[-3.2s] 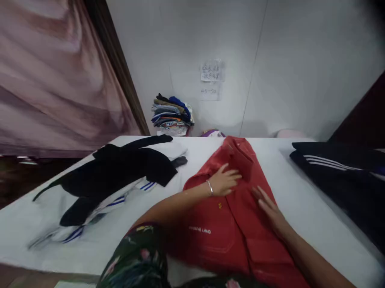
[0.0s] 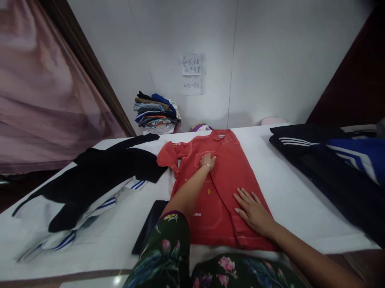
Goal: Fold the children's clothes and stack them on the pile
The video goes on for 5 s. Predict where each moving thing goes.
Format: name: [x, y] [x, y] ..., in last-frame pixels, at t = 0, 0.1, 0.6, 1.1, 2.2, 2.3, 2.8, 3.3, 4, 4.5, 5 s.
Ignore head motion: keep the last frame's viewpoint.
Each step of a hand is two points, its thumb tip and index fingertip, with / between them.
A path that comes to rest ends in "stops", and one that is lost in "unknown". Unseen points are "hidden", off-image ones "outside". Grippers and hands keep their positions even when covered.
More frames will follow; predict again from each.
red child's jacket: [215, 182] [215, 183] [216, 184] [214, 183] [219, 186] [218, 184] [219, 185] [220, 190] [219, 186] [230, 185] [235, 184]
left hand: [214, 157]/[212, 154] [216, 155]/[213, 154] [216, 153]/[214, 152] [233, 163]/[228, 156] [218, 160]/[217, 155] [203, 160]/[203, 155] [169, 171]/[173, 166] [205, 157]/[206, 156] [183, 193]/[178, 184] [218, 183]/[218, 179] [231, 177]/[230, 179]
right hand: [235, 209]/[232, 195] [235, 209]/[232, 195] [236, 205]/[232, 191] [228, 150]/[233, 142] [234, 177]/[235, 168] unknown

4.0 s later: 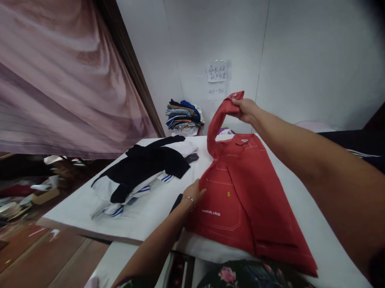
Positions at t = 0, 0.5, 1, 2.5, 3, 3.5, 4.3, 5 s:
red child's jacket: [239, 189] [251, 189] [257, 189] [253, 188] stops
left hand: [204, 190]/[200, 182] [239, 185]/[238, 182] [252, 182]/[252, 183] [236, 176]/[236, 176] [231, 173]/[234, 174] [235, 176]/[235, 175] [234, 182]/[234, 178] [235, 185]/[230, 175]
right hand: [232, 101]/[229, 100] [284, 74]/[269, 81] [292, 85]/[286, 90] [255, 168]/[252, 167] [260, 157]/[260, 158] [248, 166]/[250, 159] [222, 152]/[224, 144] [226, 147]/[228, 140]

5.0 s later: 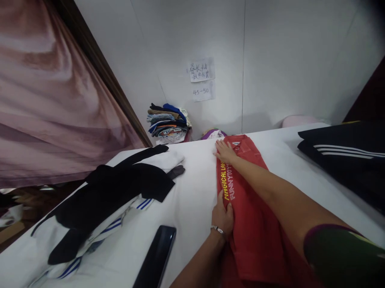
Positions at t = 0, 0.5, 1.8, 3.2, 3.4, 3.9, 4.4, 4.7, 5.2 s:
red child's jacket: [250, 205] [250, 203] [255, 211] [244, 217] [245, 216] [237, 219] [221, 221] [229, 224] [225, 214]
left hand: [229, 205]/[222, 191] [229, 205]/[224, 191] [228, 228]/[224, 211] [219, 248]/[205, 214] [218, 248]/[206, 216] [203, 239]/[205, 206] [169, 193]/[176, 189] [192, 188]/[195, 178] [228, 183]/[226, 182]
right hand: [216, 155]/[218, 146] [220, 160]/[222, 155] outside/[277, 250] [275, 209]/[279, 189] [266, 176]/[275, 168] [270, 176]/[270, 169] outside [311, 184]/[305, 174] [295, 179]/[287, 169]

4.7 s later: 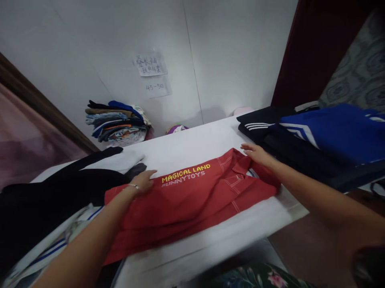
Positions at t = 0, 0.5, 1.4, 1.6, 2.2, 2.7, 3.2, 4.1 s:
left hand: [154, 182]/[157, 173] [188, 168]/[187, 168] [189, 169]/[180, 175] [189, 170]/[180, 176] [189, 172]/[182, 177] [187, 172]/[183, 173] [182, 170]/[178, 170] [182, 169]/[178, 165]
right hand: [241, 152]/[238, 146] [235, 152]/[230, 146] [235, 154]/[229, 149] [236, 155]/[232, 154] [232, 156]/[231, 150] [234, 152]/[235, 148] [219, 167]/[220, 159] [261, 172]/[256, 169]

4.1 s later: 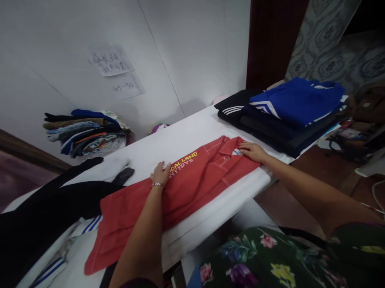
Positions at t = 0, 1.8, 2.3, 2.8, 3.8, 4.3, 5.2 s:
red child's jacket: [183, 184] [184, 186] [196, 178] [200, 177] [199, 179] [197, 179] [193, 183]
left hand: [170, 164]/[165, 162] [198, 196]/[202, 181] [202, 192]/[203, 183] [176, 212]/[181, 201] [152, 221]/[152, 216] [149, 218]/[149, 222] [148, 184]/[148, 186]
right hand: [240, 150]/[236, 149] [246, 157]/[246, 149] unknown

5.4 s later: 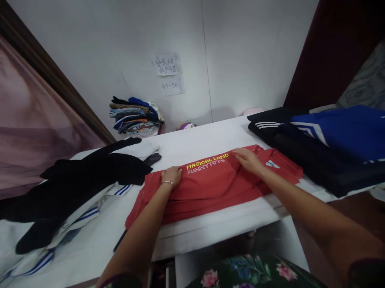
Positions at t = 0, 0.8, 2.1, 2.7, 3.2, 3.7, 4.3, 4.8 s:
left hand: [180, 169]/[180, 170] [175, 174]/[177, 172] [193, 173]/[193, 170] [214, 182]/[211, 187] [211, 180]/[210, 185] [222, 197]/[219, 186] [213, 194]/[224, 185] [218, 191]/[219, 187]
right hand: [237, 157]/[230, 154] [248, 150]/[246, 151] [251, 165]/[248, 164] [251, 169]/[247, 168] [236, 171]/[236, 168] [238, 168]/[237, 166] [275, 177]/[264, 171] [266, 173]/[259, 170]

